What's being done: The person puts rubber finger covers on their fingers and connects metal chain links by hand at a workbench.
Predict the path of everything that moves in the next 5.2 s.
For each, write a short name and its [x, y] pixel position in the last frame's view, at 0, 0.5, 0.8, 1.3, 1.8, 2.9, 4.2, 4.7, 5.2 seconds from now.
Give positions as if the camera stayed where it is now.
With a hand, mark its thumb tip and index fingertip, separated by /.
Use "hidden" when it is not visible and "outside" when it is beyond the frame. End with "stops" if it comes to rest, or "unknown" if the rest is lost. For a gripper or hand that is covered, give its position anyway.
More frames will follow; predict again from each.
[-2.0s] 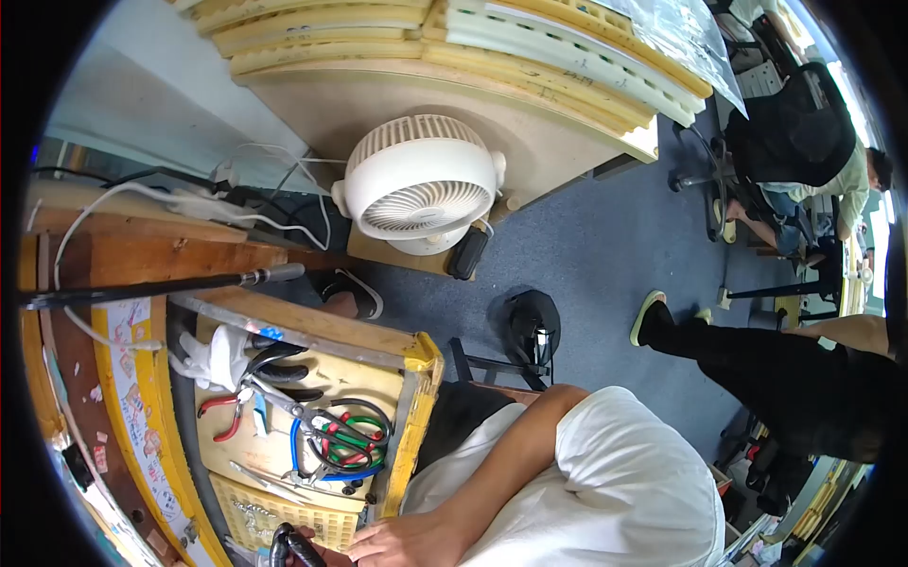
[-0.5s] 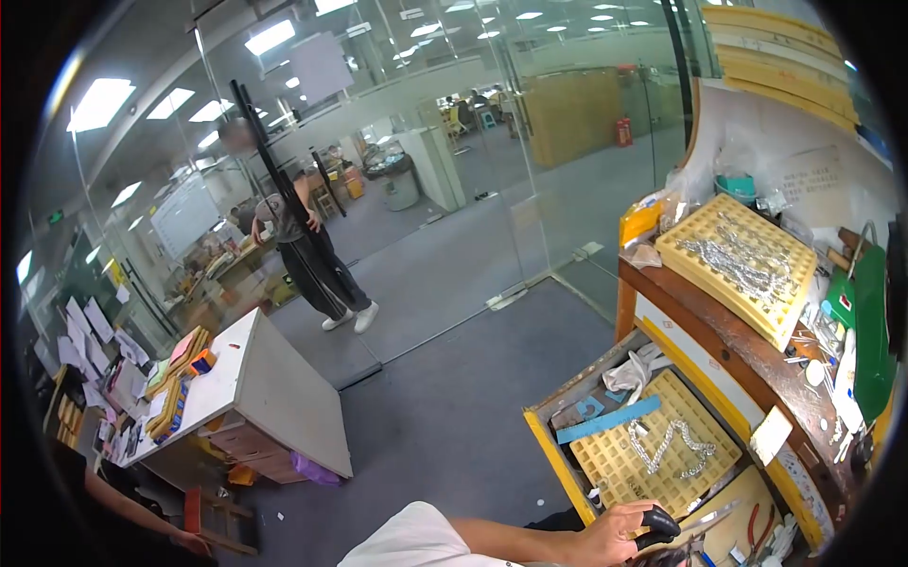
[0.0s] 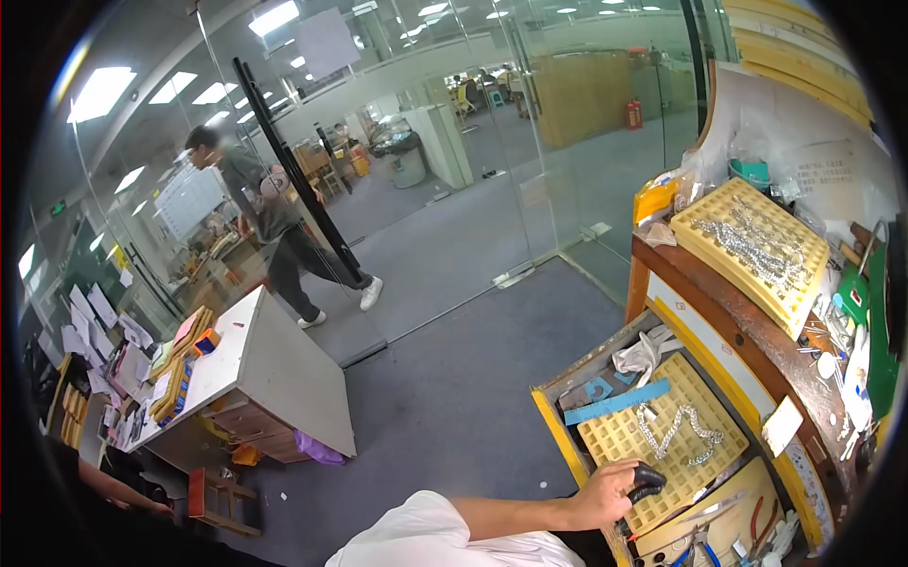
small metal chain link piece: hidden hidden hidden [659, 467] [664, 495] [749, 436] [758, 420] stops
thin metal needle file: hidden hidden hidden hidden hidden [709, 525] [728, 492] [744, 462] [746, 469]
left hand: [636, 491]/[655, 482] [623, 486]/[644, 472] [621, 484]/[636, 468] [648, 471]/[649, 457] [652, 499]/[655, 483] [739, 440]/[741, 421] [748, 428]/[753, 411] stops
right hand: [656, 542]/[656, 533] [657, 541]/[655, 537] [653, 550]/[651, 549] outside [673, 545]/[688, 525] [683, 552]/[692, 555] [706, 530]/[726, 510] [713, 526]/[738, 499] [717, 524]/[742, 505]

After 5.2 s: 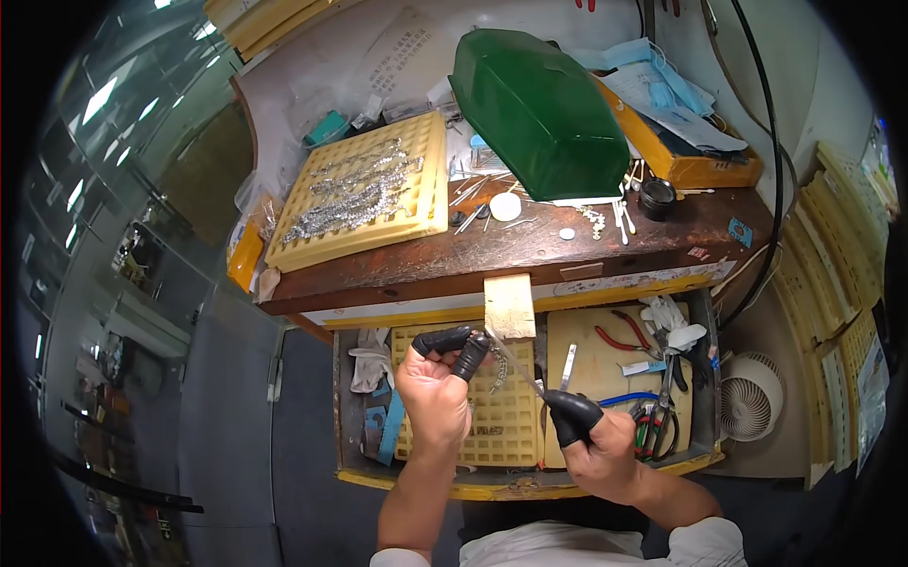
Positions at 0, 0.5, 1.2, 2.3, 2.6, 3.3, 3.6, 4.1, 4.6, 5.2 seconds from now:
small metal chain link piece: [480, 333] [479, 335] [565, 426] [552, 427] [560, 435] [562, 435] [561, 436] [561, 426] [560, 427] [568, 422]
thin metal needle file: [521, 369] [588, 390] hidden hidden hidden hidden hidden hidden hidden hidden
left hand: [477, 344]/[463, 332] [477, 347]/[461, 334] [560, 436]/[546, 429] [547, 441]/[539, 425] [556, 447]/[551, 429] [558, 447]/[553, 425] [559, 445]/[555, 427] [557, 440]/[549, 424] [555, 439]/[544, 422] [561, 438]/[552, 417]
right hand: [560, 424]/[556, 396] [592, 432]/[599, 410] [592, 449]/[594, 426] [565, 438]/[575, 424] [570, 439]/[577, 425] [572, 444]/[562, 438] [574, 445]/[563, 437] [576, 444]/[580, 428] [570, 445]/[571, 429] [584, 434]/[580, 416]

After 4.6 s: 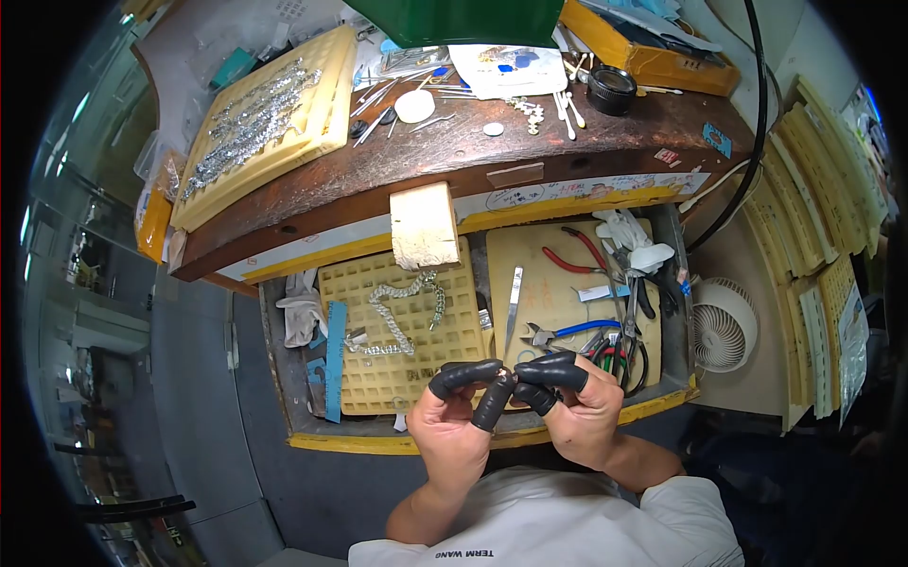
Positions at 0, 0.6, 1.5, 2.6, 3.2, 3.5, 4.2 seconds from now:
small metal chain link piece: [508, 373] [516, 366] [520, 359] [513, 366] [521, 366] [525, 361] [523, 356]
left hand: [503, 387]/[486, 368] [509, 387]/[495, 362] [515, 374]/[490, 338] [508, 383]/[488, 348] [513, 384]/[489, 353] stops
right hand: [523, 393]/[521, 375] [538, 380]/[531, 358] [534, 384]/[556, 351] [531, 390]/[532, 366] [536, 384]/[529, 362] [554, 356]/[530, 362] [547, 355]/[530, 359]

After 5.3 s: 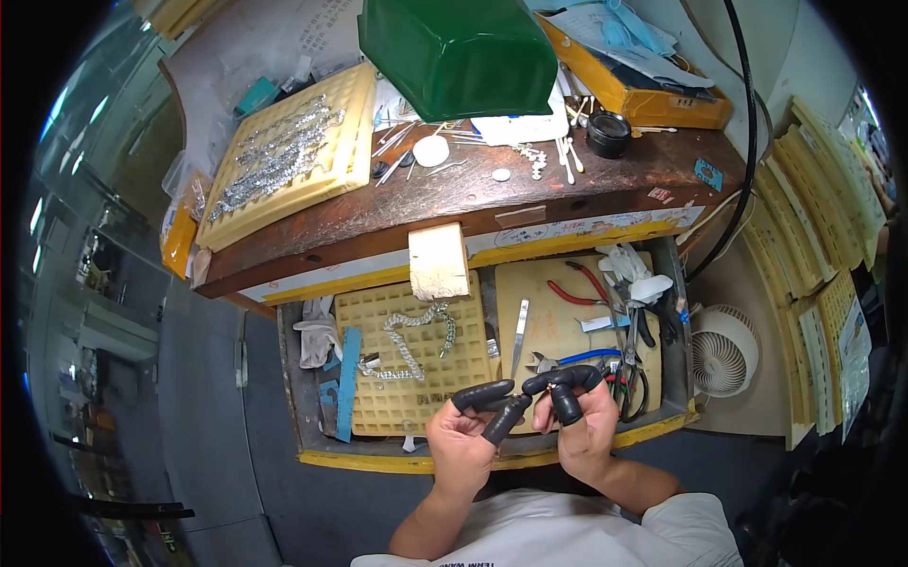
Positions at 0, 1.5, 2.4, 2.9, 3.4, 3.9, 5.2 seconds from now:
left hand: [511, 412]/[501, 389] [514, 411]/[500, 381] [512, 414]/[494, 378] [516, 419]/[521, 399] [402, 409]/[407, 398] [407, 418]/[405, 405] [413, 419]/[409, 404]
right hand: [563, 396]/[556, 387] [556, 396]/[550, 382] [537, 404]/[533, 385] [534, 416]/[531, 400] [490, 407]/[485, 399] [460, 416]/[456, 409] [452, 421]/[453, 412]

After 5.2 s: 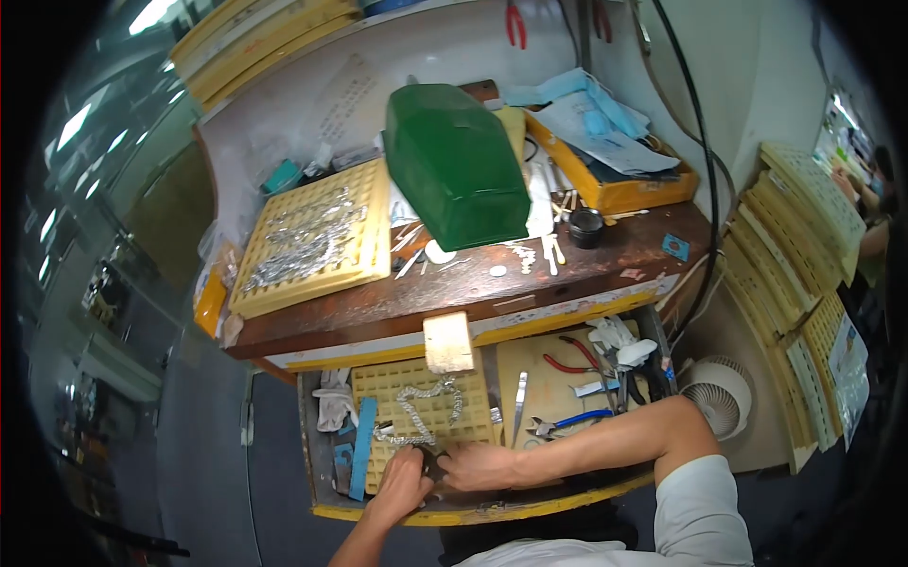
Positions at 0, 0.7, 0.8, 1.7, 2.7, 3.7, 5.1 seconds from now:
left hand: [424, 478]/[420, 465] [421, 477]/[416, 466] [412, 462]/[412, 457] [383, 431]/[397, 451] [371, 450]/[381, 452] [366, 457]/[375, 455] [394, 449]/[406, 443]
right hand: [459, 480]/[461, 472] [462, 472]/[456, 464] [462, 470]/[457, 458] [471, 448]/[470, 440] [467, 470]/[464, 462] [455, 472]/[453, 466] [424, 466]/[426, 455]

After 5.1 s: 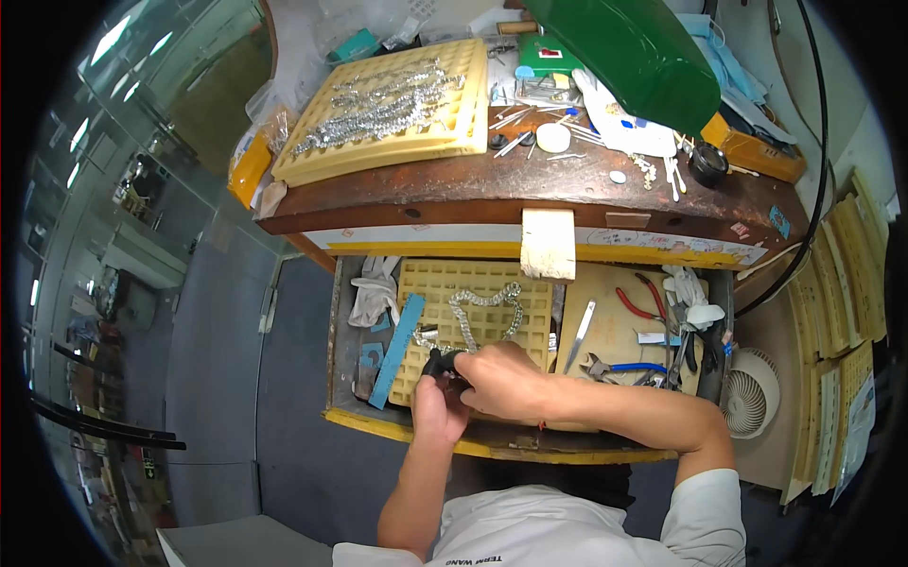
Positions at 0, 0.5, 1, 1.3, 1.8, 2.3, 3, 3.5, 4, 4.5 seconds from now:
bunch of loose metal chain links: hidden [420, 391] [389, 394] [424, 402] [504, 418] [507, 422] [507, 426] [502, 416] [498, 406] [505, 403]
left hand: [434, 358]/[449, 354] [406, 370]/[419, 372] [377, 380]/[386, 373] [436, 371]/[452, 378] [503, 383]/[520, 391] [511, 388]/[523, 400] [515, 399]/[532, 397] [521, 403]/[524, 398] [525, 404]/[524, 390] [531, 404]/[533, 387]
right hand: [469, 386]/[474, 373] [457, 303]/[456, 304] [453, 297]/[454, 290] [489, 356]/[482, 353] [544, 372]/[536, 374] [544, 377]/[538, 372] [547, 386]/[540, 377] [548, 391]/[539, 381] [551, 393]/[543, 384] [557, 389]/[562, 394]

